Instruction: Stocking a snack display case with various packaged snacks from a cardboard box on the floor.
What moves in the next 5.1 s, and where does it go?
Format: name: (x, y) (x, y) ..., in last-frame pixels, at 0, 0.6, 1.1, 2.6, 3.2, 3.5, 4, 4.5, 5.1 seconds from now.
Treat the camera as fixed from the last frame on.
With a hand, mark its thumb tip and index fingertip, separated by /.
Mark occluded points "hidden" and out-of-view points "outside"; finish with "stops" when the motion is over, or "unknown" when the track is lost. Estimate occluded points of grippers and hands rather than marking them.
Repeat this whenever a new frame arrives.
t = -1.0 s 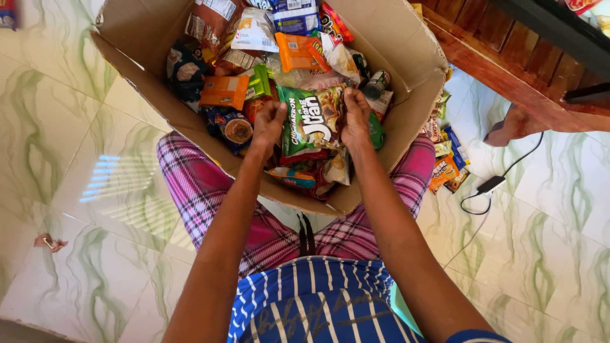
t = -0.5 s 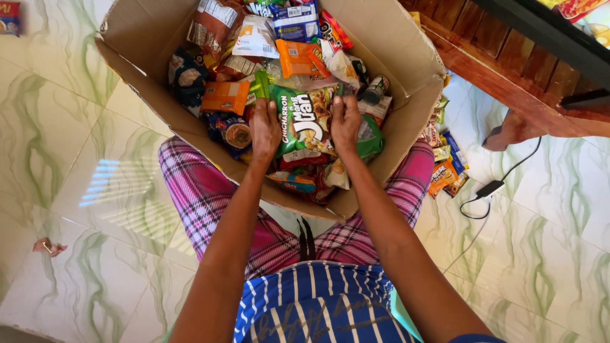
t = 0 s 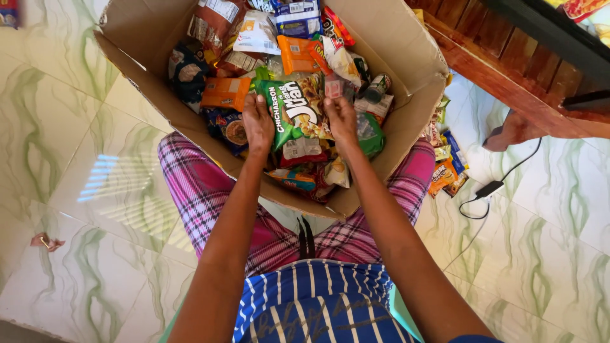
green Mang Juan chicharron bag: (297, 109) (307, 94) (312, 105) hidden outside hidden hidden hidden hidden
left hand: (261, 93)/(265, 103) (256, 88)/(279, 92) (299, 111)/(284, 88) unknown
right hand: (326, 99)/(326, 105) (339, 96)/(337, 103) (344, 91)/(349, 82) unknown

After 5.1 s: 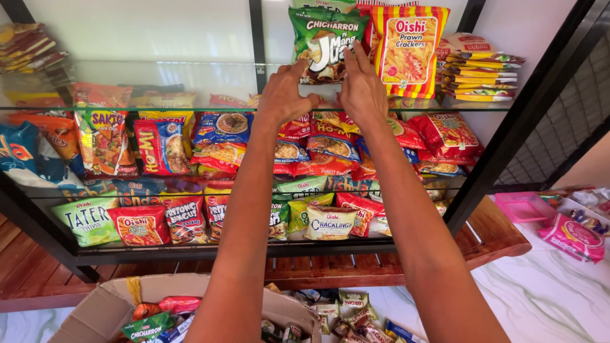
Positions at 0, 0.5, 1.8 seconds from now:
left hand: (316, 99)/(303, 58) (314, 98)/(301, 72) (227, 221)/(226, 184)
right hand: (349, 76)/(349, 48) (349, 79)/(344, 55) (254, 195)/(232, 178)

